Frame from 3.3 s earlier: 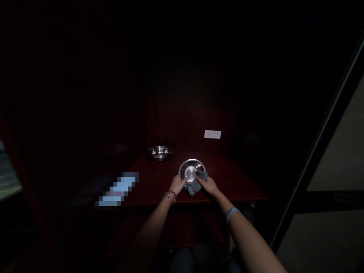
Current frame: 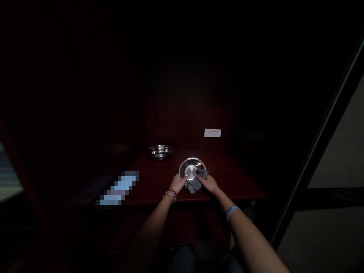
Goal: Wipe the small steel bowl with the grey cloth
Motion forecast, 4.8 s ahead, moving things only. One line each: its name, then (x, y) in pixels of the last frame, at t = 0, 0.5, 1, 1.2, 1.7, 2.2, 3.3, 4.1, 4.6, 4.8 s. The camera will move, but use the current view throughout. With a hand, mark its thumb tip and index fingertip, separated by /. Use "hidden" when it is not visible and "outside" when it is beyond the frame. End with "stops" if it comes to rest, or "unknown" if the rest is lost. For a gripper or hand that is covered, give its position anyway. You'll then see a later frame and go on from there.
grey cloth: (196, 183) (196, 182) (196, 183) (196, 183) (196, 183) (196, 183) (196, 183) (196, 183) (198, 178) (202, 175)

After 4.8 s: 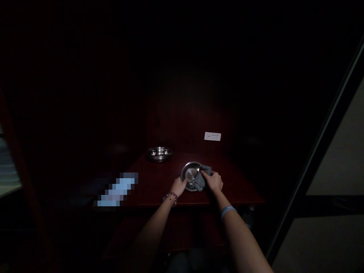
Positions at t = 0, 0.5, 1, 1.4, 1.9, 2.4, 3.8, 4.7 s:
grey cloth: (201, 178) (221, 167) (219, 163) (193, 179) stops
right hand: (202, 171)/(206, 174) (225, 168)/(226, 170) (220, 170)/(218, 166) (198, 189)/(192, 177) (195, 193)/(191, 179) (194, 190)/(191, 176) (196, 189)/(189, 178) (192, 187)/(194, 182)

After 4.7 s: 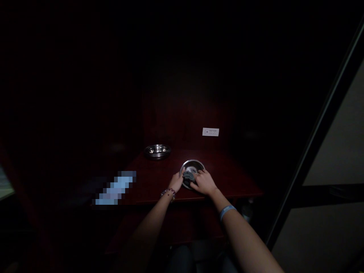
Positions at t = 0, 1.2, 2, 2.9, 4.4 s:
right hand: (190, 183)/(193, 178) (191, 185)/(191, 171) (192, 185)/(187, 175) (192, 181)/(193, 176) unknown

